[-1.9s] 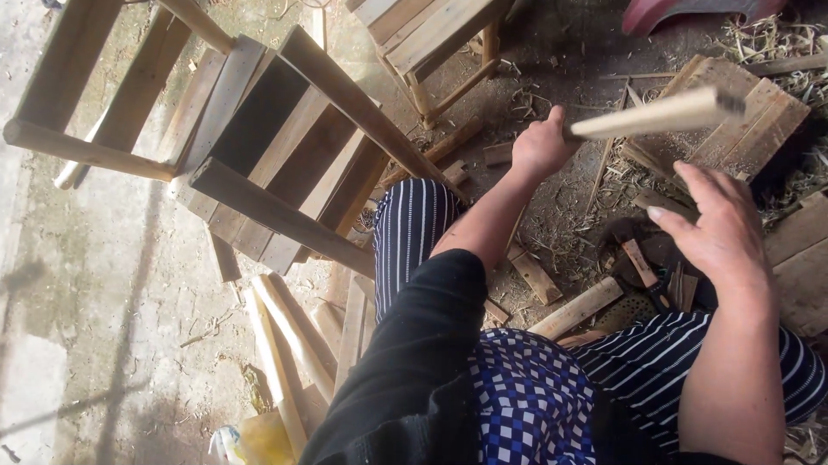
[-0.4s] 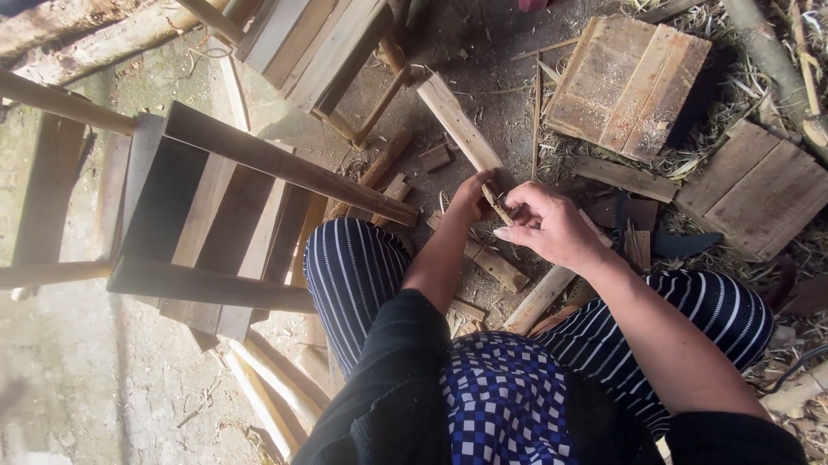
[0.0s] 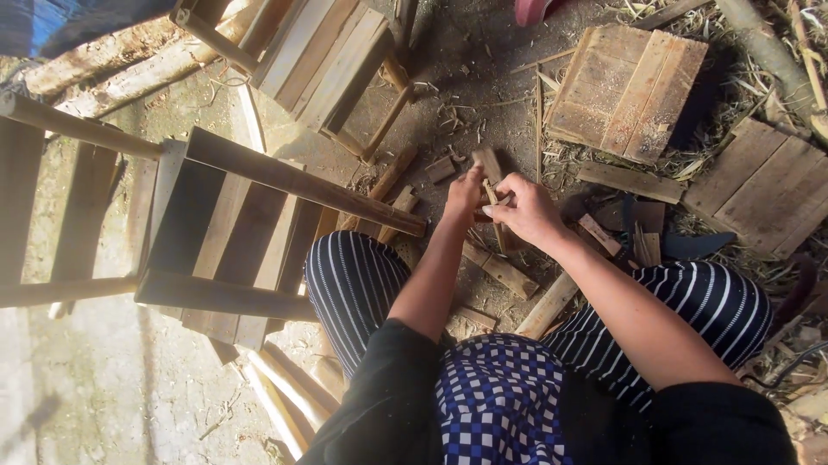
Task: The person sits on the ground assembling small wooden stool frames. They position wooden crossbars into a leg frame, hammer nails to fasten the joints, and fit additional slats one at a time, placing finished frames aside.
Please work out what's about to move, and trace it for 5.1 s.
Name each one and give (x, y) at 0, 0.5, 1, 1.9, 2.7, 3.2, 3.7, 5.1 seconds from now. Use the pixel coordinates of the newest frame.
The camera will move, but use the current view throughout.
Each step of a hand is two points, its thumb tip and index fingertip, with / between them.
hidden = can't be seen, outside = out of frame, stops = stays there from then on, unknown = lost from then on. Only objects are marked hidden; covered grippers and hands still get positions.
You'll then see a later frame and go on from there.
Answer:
L-shaped frame of two joined wooden slats: (490, 187) (500, 188) (496, 195) (482, 192) (470, 199) stops
claw hammer with wooden handle and black grip: (611, 245) (611, 245) (611, 245) (599, 237) (545, 256) (544, 269) (545, 269) (577, 240)
left hand: (474, 161)/(479, 173) (491, 197)/(496, 209) (490, 199)/(491, 204) (480, 205)/(478, 206) (480, 210)/(477, 211) (480, 211)/(477, 211) (480, 210)/(477, 211) (491, 232)/(480, 206)
right hand: (491, 208)/(500, 190) (504, 238)/(501, 218) (525, 224)/(527, 185) (599, 246)/(611, 242) (546, 264)/(547, 270) (545, 276)/(551, 289) (548, 277)/(547, 279) (573, 232)/(573, 239)

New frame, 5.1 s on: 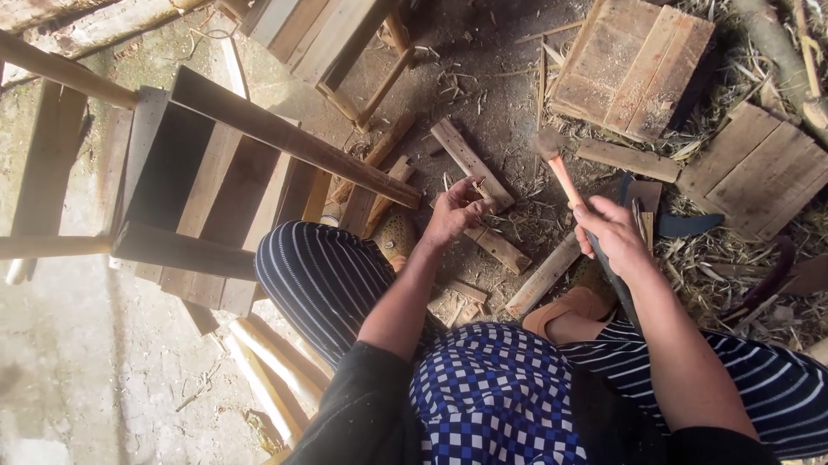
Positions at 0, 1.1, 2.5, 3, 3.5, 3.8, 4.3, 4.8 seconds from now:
L-shaped frame of two joined wooden slats: (477, 172) (470, 175) (478, 174) (477, 170) (476, 190) (498, 182) (461, 149) (453, 163)
claw hammer with wooden handle and black grip: (580, 211) (606, 228) (593, 231) stops
left hand: (492, 204)/(481, 180) (481, 221)/(477, 204) (506, 232)/(495, 185) (501, 235)/(484, 166) (477, 185)/(493, 211) (507, 178)/(512, 187) (485, 172)/(467, 151) (470, 181)/(455, 165)
right hand: (574, 206)/(573, 214) (603, 230)/(615, 231) (490, 205)/(491, 207) (484, 201)/(487, 207) (496, 210)/(506, 204) (492, 251)/(505, 241) (534, 231)/(548, 216) (588, 253)/(602, 234)

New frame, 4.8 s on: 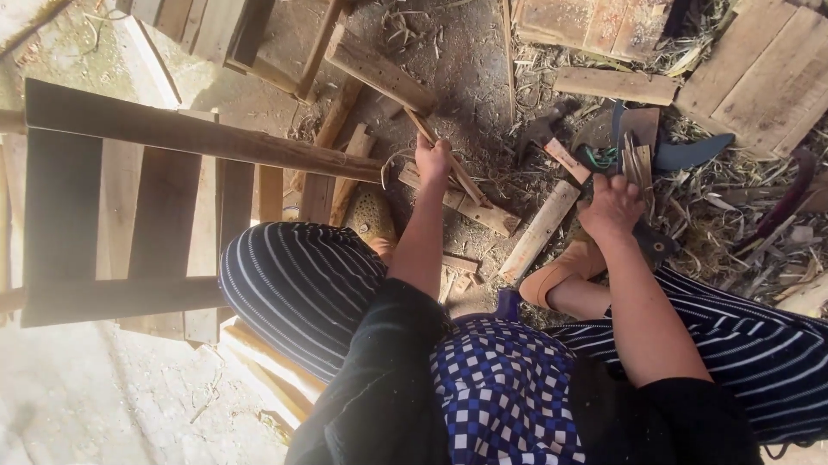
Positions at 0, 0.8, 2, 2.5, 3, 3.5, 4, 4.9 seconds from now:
L-shaped frame of two joined wooden slats: (420, 125) (427, 135) (426, 133) (425, 133) (426, 134) (425, 135) (432, 132) (468, 148)
claw hammer with wooden handle and black grip: (589, 181) (564, 195) (552, 237) (548, 242) (547, 237) (550, 237) (578, 207) hidden
left hand: (443, 142)/(424, 126) (447, 153)/(434, 142) (448, 153)/(429, 141) (445, 154)/(430, 142) (446, 155)/(430, 142) (444, 154)/(429, 140) (447, 153)/(430, 138) (487, 152)/(483, 137)
right hand: (584, 202)/(598, 178) (562, 197)/(559, 199) (553, 238)/(548, 231) (547, 244)/(545, 237) (545, 241)/(546, 235) (553, 239)/(550, 233) (567, 210)/(577, 202) (514, 259)/(505, 245)

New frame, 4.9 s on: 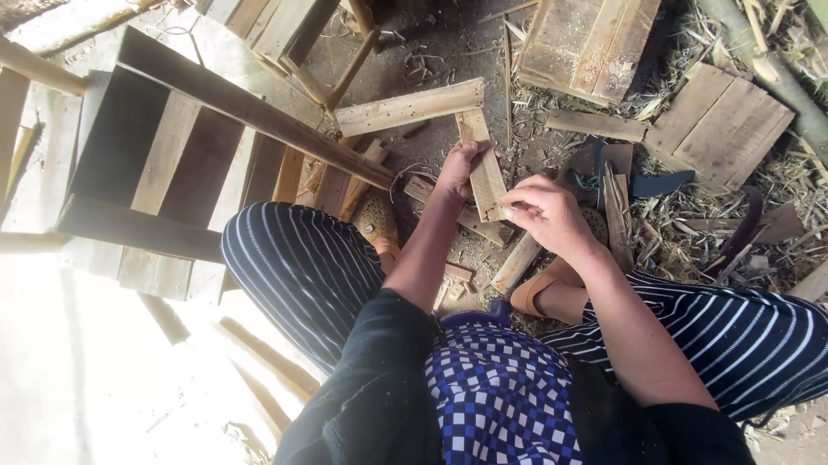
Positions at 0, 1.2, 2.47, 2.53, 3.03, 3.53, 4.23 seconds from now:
L-shaped frame of two joined wooden slats: (474, 130) (429, 97) (431, 98) (433, 100) (441, 100) (460, 117) (467, 149)
left hand: (487, 145)/(484, 137) (452, 110)/(441, 101) (457, 119)/(448, 109) (458, 120)/(448, 110) (460, 117)/(454, 108) (474, 131)/(469, 122) (482, 145)/(484, 148)
right hand: (510, 213)/(502, 199) (498, 197)/(495, 181) (502, 192)/(502, 189) (504, 190)/(503, 186) unknown

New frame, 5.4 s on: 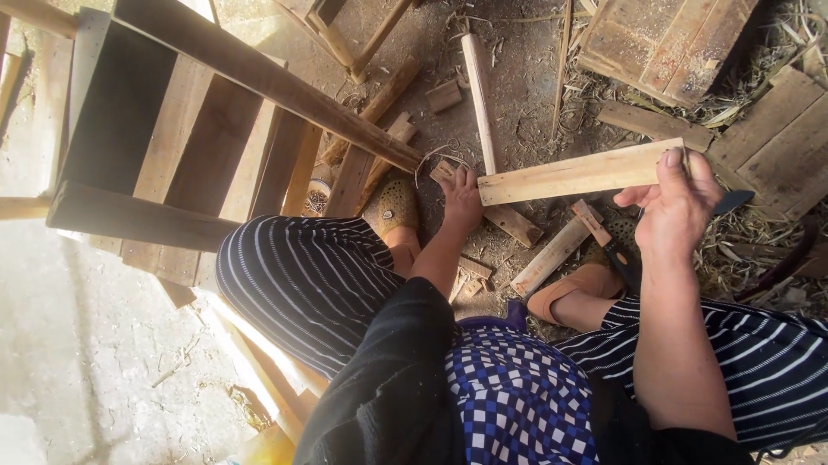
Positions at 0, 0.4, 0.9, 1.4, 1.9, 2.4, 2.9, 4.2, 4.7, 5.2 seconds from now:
L-shaped frame of two joined wooden slats: (543, 180) (536, 167) (540, 147) (501, 155) (485, 156) (502, 131) (514, 120) (510, 160) (480, 145) (480, 143)
short wooden slat: (493, 212) (493, 212) (514, 183) (522, 181) (529, 186) (511, 180) (511, 176) (495, 195) (489, 175) (485, 175)
left hand: (478, 200)/(480, 186) (488, 201)/(490, 183) (492, 209)/(490, 184) (527, 187)/(526, 187) (522, 173)/(510, 177) (523, 174)/(505, 179) (518, 165)/(501, 169) (483, 197)/(489, 188) (477, 176)/(487, 170) (476, 180)/(482, 157)
right hand: (675, 152)/(663, 155) (669, 147)/(657, 148) (694, 150)/(676, 151) (638, 143)/(627, 158) (610, 155)/(600, 167) (631, 145)/(609, 156) (655, 143)/(628, 151) (632, 150)/(611, 161) (583, 139)/(564, 156) (581, 136)/(563, 152)

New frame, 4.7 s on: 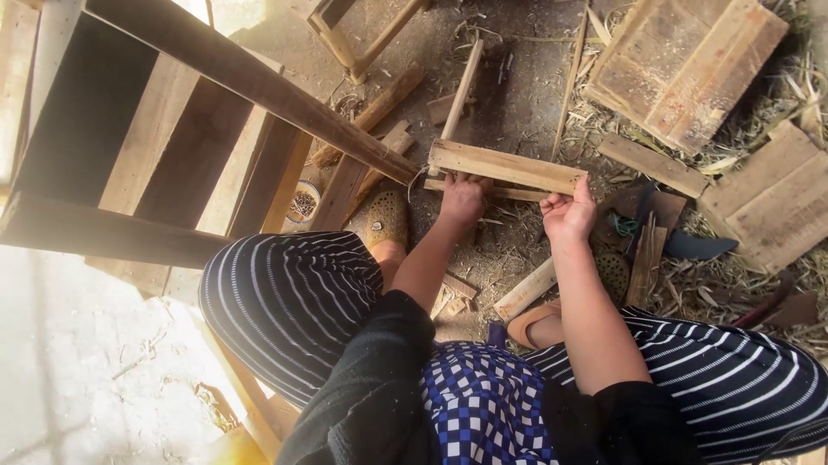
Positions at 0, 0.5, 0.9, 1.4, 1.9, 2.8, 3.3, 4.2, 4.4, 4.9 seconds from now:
L-shaped frame of two joined wooden slats: (484, 161) (484, 158) (473, 180) (474, 188) (508, 185) (511, 265) (516, 235) stops
short wooden slat: (490, 191) (486, 190) (488, 195) (491, 203) (495, 214) (492, 197) (487, 171) (483, 153) stops
left hand: (478, 192)/(488, 186) (476, 196)/(485, 171) (474, 200)/(480, 185) (476, 213)/(486, 199) (576, 287)/(567, 286) (489, 199)/(485, 193) (479, 171)/(485, 174) (477, 155)/(482, 154) (477, 153)/(482, 143) (456, 155)/(462, 141)
right hand: (592, 169)/(571, 183) (590, 165)/(570, 177) (581, 172)/(563, 184) (587, 181)/(567, 189) (632, 195)/(608, 196) (584, 189)/(575, 196) (579, 157)/(579, 169) (552, 149)/(553, 154) stops

